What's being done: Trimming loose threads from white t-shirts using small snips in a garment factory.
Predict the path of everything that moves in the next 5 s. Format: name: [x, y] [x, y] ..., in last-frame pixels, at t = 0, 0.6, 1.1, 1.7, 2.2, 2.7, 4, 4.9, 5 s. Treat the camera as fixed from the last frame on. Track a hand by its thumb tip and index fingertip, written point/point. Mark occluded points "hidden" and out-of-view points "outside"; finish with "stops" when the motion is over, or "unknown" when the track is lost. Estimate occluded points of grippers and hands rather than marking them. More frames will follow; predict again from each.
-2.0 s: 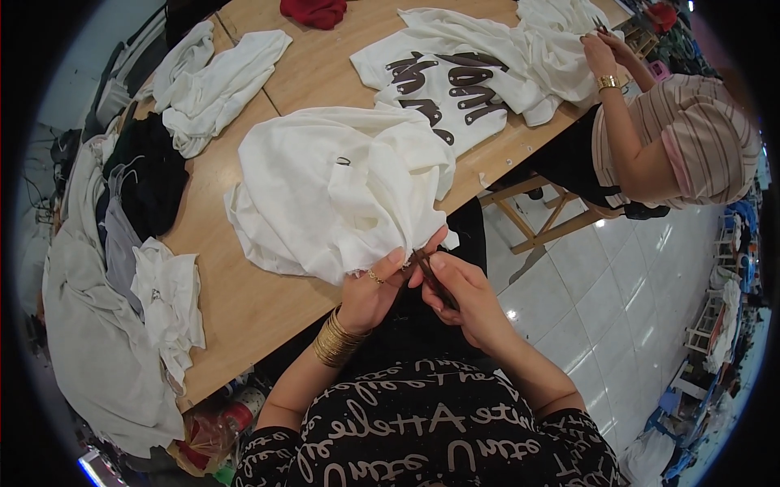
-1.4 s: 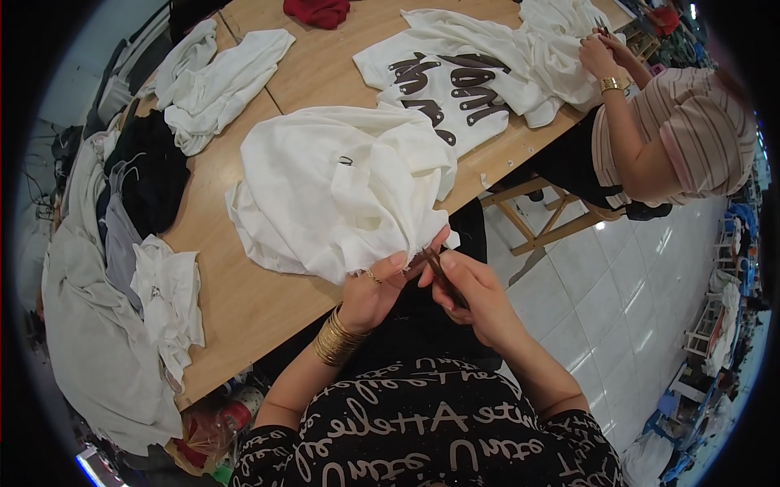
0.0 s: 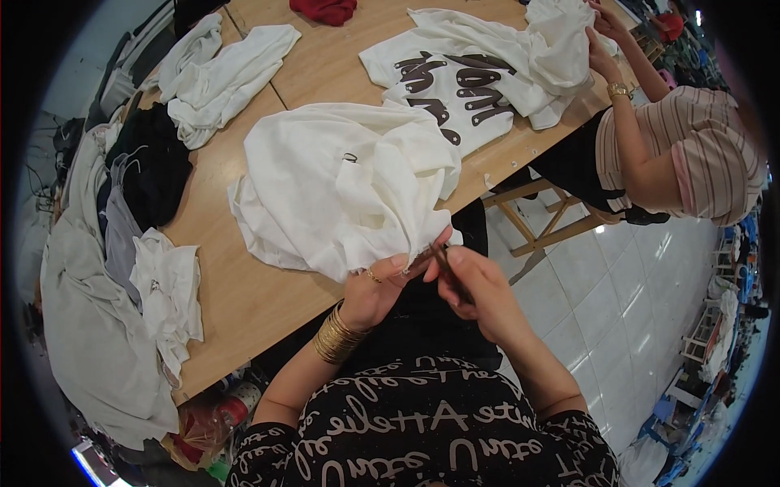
small dark thread snips: [451, 273] [441, 278] [446, 269] [451, 261] [469, 256] [440, 282] [439, 283] [436, 281] [443, 273]
left hand: [402, 256]/[425, 220] [404, 257]/[423, 224] [406, 257]/[423, 230] [397, 235]/[436, 237] [417, 243]/[429, 227] [405, 246]/[419, 217] [399, 259]/[422, 229] [404, 266]/[425, 257] [404, 267]/[427, 258]
right hand: [456, 249]/[434, 277] [445, 253]/[423, 282] [453, 242]/[431, 270] [450, 260]/[447, 241] [455, 255]/[458, 235] [449, 262]/[424, 289] [445, 262]/[425, 289] [440, 258]/[420, 285] [444, 256]/[423, 280]

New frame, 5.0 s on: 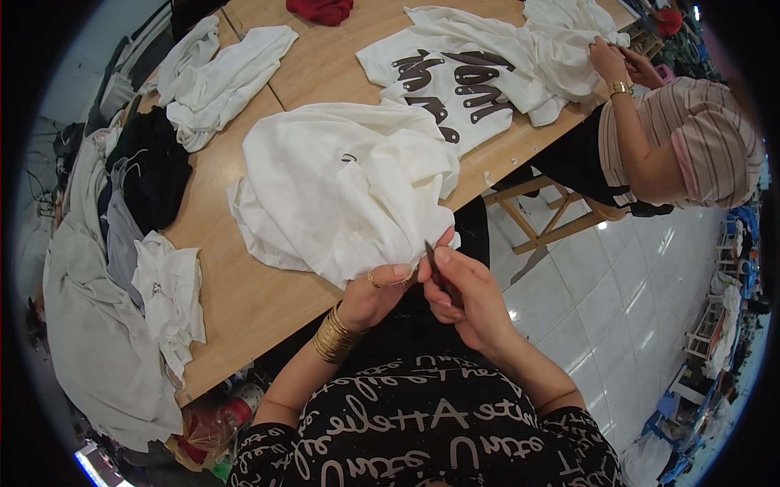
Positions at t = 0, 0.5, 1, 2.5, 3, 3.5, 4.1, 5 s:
small dark thread snips: [441, 273] [437, 285] [435, 283] [462, 254] [467, 254] [449, 260] [438, 275] [444, 270]
left hand: [403, 267]/[425, 258] [393, 263]/[428, 231] [392, 266]/[426, 233] [397, 268]/[425, 228] [411, 248]/[418, 233] [408, 242]/[410, 218] [402, 244]/[421, 237] [400, 256]/[416, 243]
right hand: [442, 255]/[421, 280] [442, 265]/[421, 290] [440, 261]/[417, 287] [448, 248]/[453, 235] [459, 258]/[461, 239] [461, 252]/[435, 257] [446, 259]/[423, 284] [450, 251]/[431, 277]

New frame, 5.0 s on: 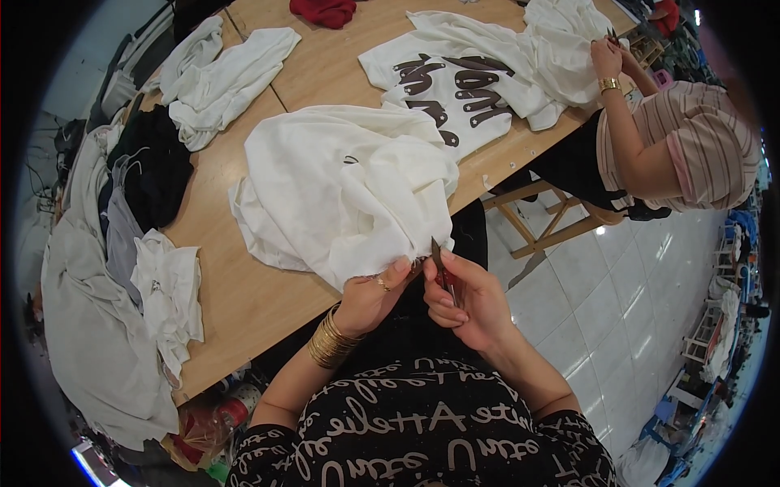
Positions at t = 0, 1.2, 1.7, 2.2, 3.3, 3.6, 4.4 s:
small dark thread snips: [442, 270] [432, 281] [433, 284] [437, 276] [467, 265] [446, 257] [487, 231]
left hand: [400, 256]/[415, 243] [399, 261]/[417, 259] [392, 261]/[419, 248] [395, 266]/[420, 248] [388, 266]/[422, 233] [385, 247]/[424, 236] [401, 246]/[415, 223]
right hand: [449, 251]/[430, 276] [440, 258]/[421, 286] [443, 259]/[422, 287] [447, 254]/[425, 282] [437, 257]/[445, 238] [442, 261]/[443, 243] [465, 237]/[473, 221]

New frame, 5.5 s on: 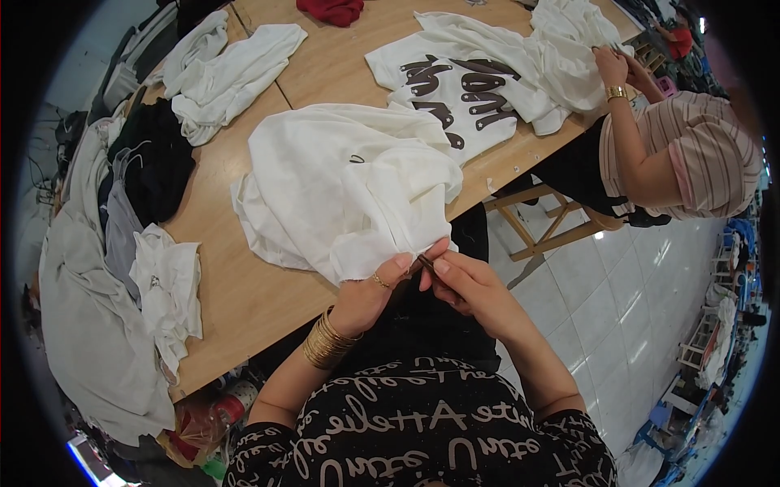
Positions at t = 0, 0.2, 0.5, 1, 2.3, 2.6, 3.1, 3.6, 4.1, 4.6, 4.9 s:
small dark thread snips: [439, 273] [438, 273] [439, 274] [436, 276] [432, 281] [448, 264] [465, 250] [444, 282] [438, 284] stops
left hand: [410, 258]/[419, 223] [411, 257]/[418, 222] [408, 256]/[417, 222] [412, 264]/[424, 231] [409, 271]/[429, 235] [396, 275]/[420, 222] [397, 253]/[406, 234] [397, 255]/[408, 222] [397, 261]/[407, 229] [408, 268]/[413, 241] [400, 264]/[406, 230]
right hand: [438, 263]/[429, 287] [439, 263]/[430, 287] [440, 262]/[431, 287] [439, 260]/[425, 286] [431, 269]/[422, 293] [450, 248]/[435, 266] [446, 251]/[446, 234] [454, 260]/[434, 285] [441, 262]/[426, 293] stops

